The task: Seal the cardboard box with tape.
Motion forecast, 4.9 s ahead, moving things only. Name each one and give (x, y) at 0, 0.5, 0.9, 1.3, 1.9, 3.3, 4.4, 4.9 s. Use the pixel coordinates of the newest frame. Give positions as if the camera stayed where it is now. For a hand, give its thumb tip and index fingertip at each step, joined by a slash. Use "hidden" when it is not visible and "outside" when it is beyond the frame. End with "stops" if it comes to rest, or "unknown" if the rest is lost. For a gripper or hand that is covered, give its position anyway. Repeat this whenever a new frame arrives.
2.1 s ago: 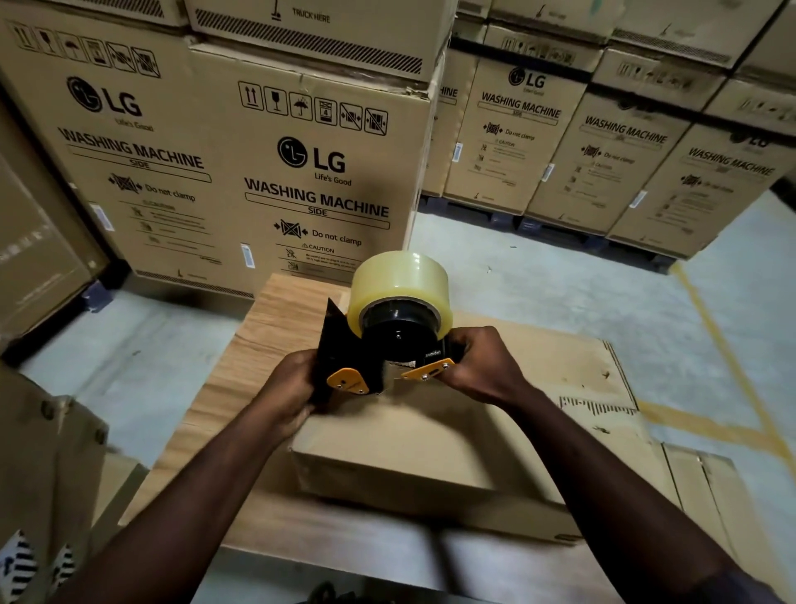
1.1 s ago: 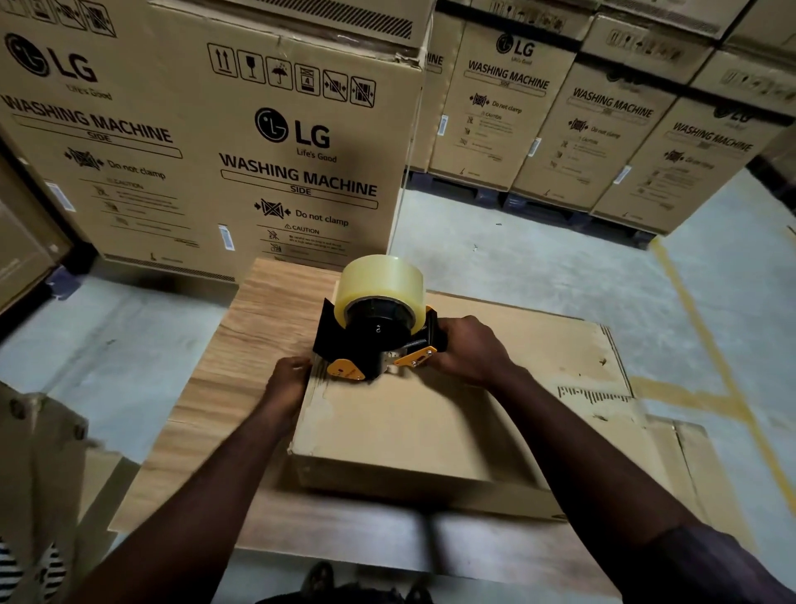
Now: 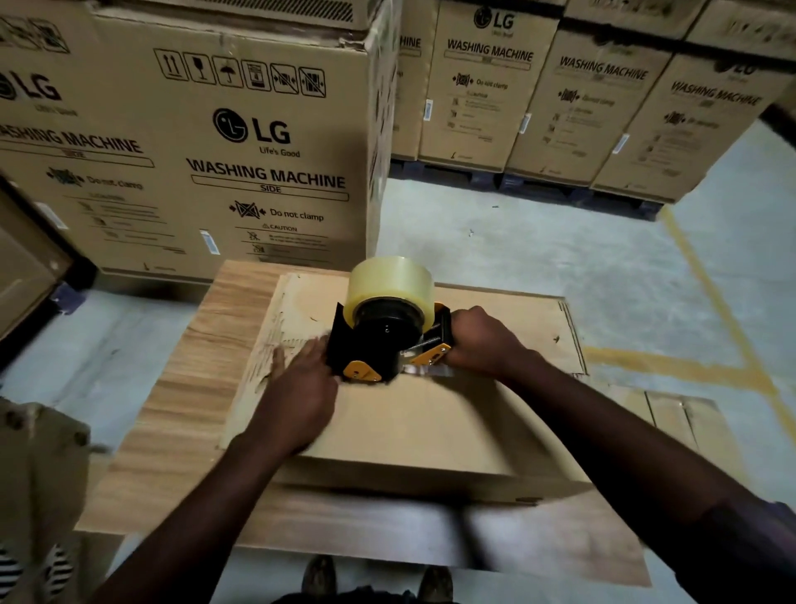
tape dispenser with clear tape roll: (388, 324) (466, 330) (482, 332) (541, 338) (562, 342) (647, 357) (661, 369) (640, 361)
left hand: (331, 368)/(335, 336) (347, 378)/(339, 336) (447, 392)/(433, 362) (446, 393)/(429, 347) (513, 399)/(495, 356) (569, 403)/(549, 356) (594, 408)/(581, 361) (594, 407)/(578, 361)
right hand: (426, 353)/(445, 346) (502, 355)/(515, 347) (522, 360)/(532, 353) (574, 368)/(598, 363) (593, 374)/(615, 378) (667, 389)/(686, 400) (677, 377)/(668, 397) (665, 392)/(670, 400)

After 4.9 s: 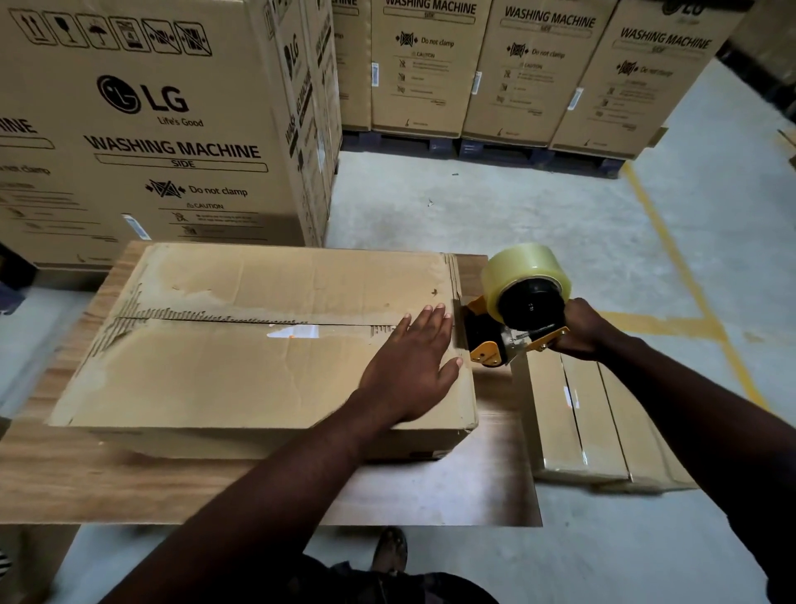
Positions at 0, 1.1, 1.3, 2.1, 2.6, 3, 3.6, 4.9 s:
tape dispenser with clear tape roll: (522, 309) (489, 385) (485, 386) (490, 379) stops
left hand: (456, 356)/(448, 312) (435, 360)/(431, 312) (435, 359)/(431, 313) (435, 359)/(434, 313) (415, 360)/(422, 313) (255, 351)/(268, 311) (152, 346)/(168, 300) (101, 317)/(108, 301)
right hand: (542, 337)/(551, 345) (454, 403)/(454, 414) (454, 410)/(463, 447) (446, 309)/(438, 317) (387, 326)/(417, 307) (372, 332)/(419, 312) (320, 338)/(365, 314) (78, 376)/(122, 325)

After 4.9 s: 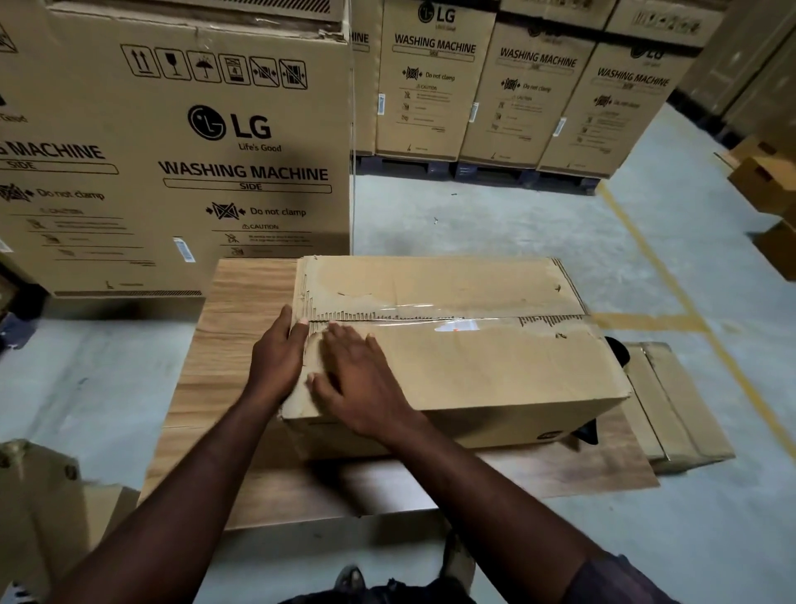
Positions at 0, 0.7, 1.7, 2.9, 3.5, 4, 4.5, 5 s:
tape dispenser with clear tape roll: (616, 354) (616, 354) (616, 354) (616, 354) (597, 369) (598, 368) (615, 291) (537, 308)
long plain cardboard box: (448, 346) (450, 345) (368, 285) (434, 296) stops
left hand: (305, 319)/(292, 307) (330, 267)/(307, 254) (287, 348)/(267, 337) (442, 413)/(446, 354) (445, 417)/(447, 351) (455, 412)/(447, 350) (463, 341)/(468, 337) (525, 396)/(500, 367)
right hand: (314, 370)/(330, 325) (268, 376)/(320, 309) (360, 406)/(357, 344) (488, 425)/(457, 396) (588, 398)/(586, 413) (570, 394)/(582, 398) (583, 330)/(592, 337) (522, 361)/(539, 339)

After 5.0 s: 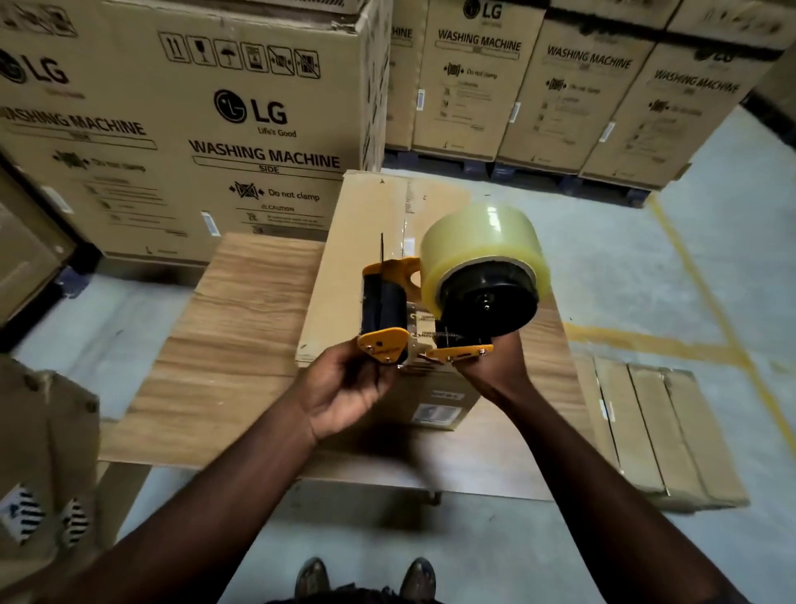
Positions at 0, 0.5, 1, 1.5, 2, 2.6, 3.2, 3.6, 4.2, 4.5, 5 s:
tape dispenser with clear tape roll: (463, 296) (388, 326) (373, 329) (372, 331) (371, 338) (361, 337) (437, 347) (452, 340) (522, 352) (543, 361) (545, 364)
left hand: (381, 362)/(391, 341) (315, 361)/(328, 361) (276, 358)/(286, 365) (290, 348)/(296, 363) (293, 352)/(291, 371) (306, 351)/(308, 338) (305, 353)/(310, 345) (376, 404)/(377, 360) (373, 404)/(379, 358) (381, 401)/(378, 359) (445, 420)/(464, 368)
right hand: (439, 345)/(447, 324) (397, 361)/(409, 362) (405, 360)/(423, 357) (405, 361)/(418, 344) (413, 362)/(421, 349) (401, 374)/(414, 366) (494, 366)/(507, 359) (492, 369)/(515, 372) (538, 383)/(556, 396) (561, 387)/(569, 393) (562, 391)/(563, 394)

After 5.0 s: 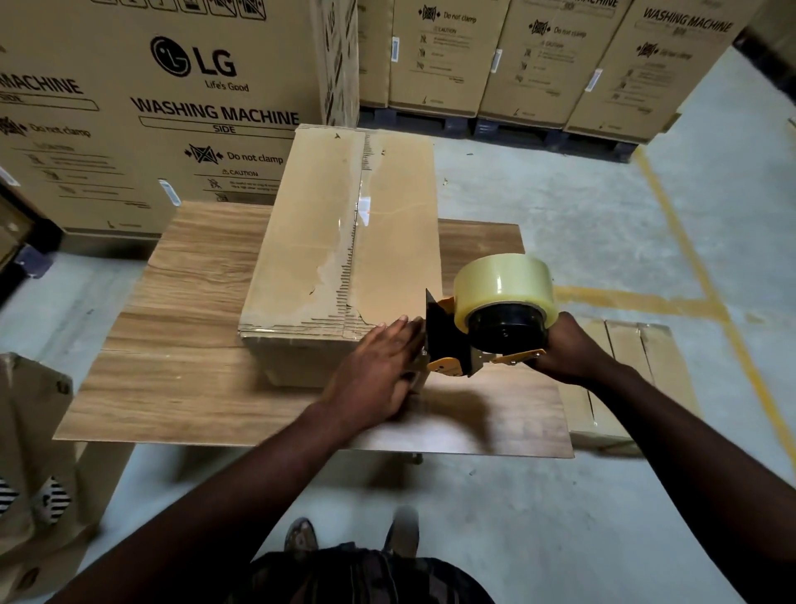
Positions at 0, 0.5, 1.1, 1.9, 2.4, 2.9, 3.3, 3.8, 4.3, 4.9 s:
tape dispenser with clear tape roll: (498, 321) (534, 335) (475, 359) (509, 351) (506, 358) stops
left hand: (398, 383)/(415, 329) (402, 372)/(422, 330) (395, 380)/(422, 327) (407, 373)/(423, 325) (412, 372)/(422, 325) (420, 343)/(423, 322) (403, 357)/(420, 321) (366, 344)/(372, 326) (356, 353)/(372, 328) (324, 347)/(331, 327)
right hand: (516, 349)/(518, 351) (561, 359)/(564, 364) (507, 387)/(519, 393) (472, 353)/(476, 381) (429, 347)/(428, 335) (445, 349)/(453, 326) (446, 353)/(433, 315) (424, 348)/(414, 333) (399, 346)/(396, 336) (363, 345)/(369, 329)

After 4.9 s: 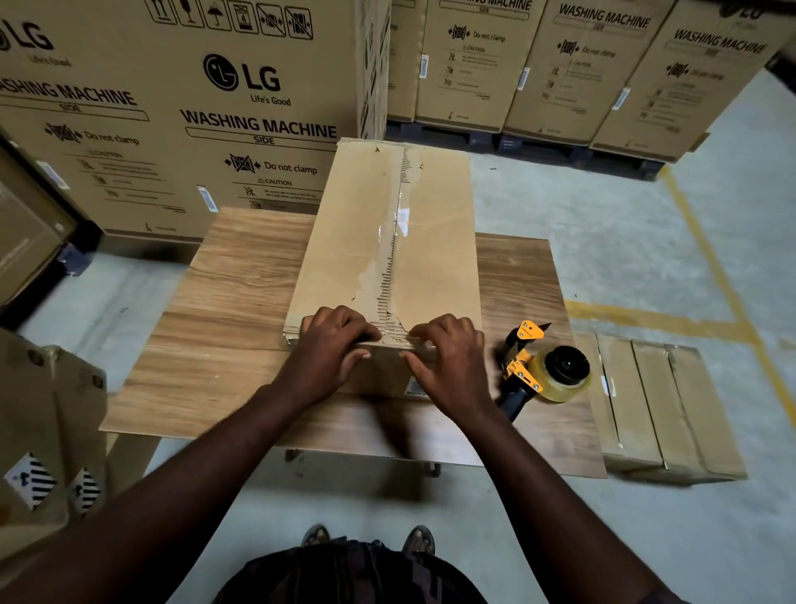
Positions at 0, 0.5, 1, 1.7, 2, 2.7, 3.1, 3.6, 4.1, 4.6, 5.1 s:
long plain cardboard box: (393, 259) (393, 259) (393, 259) (393, 259) (393, 259) (393, 259) (393, 259) (393, 259) (393, 259) (380, 264) (358, 272)
left hand: (367, 353)/(375, 334) (361, 350)/(363, 334) (340, 344)/(344, 330) (296, 347)/(285, 324) (295, 351)/(285, 347) (281, 358)/(286, 352) (285, 346)/(275, 307) (295, 359)/(280, 312) (295, 302)/(288, 280) (290, 325)/(302, 318) (310, 385)/(283, 354)
right hand: (406, 353)/(412, 338) (380, 352)/(392, 339) (340, 345)/(351, 335) (325, 341)/(331, 331) (285, 331)/(300, 323) (283, 341)/(293, 324) (287, 343)/(294, 324) (293, 352)/(304, 318) (296, 386)/(308, 327) (307, 386)/(303, 342) (325, 414)/(328, 378)

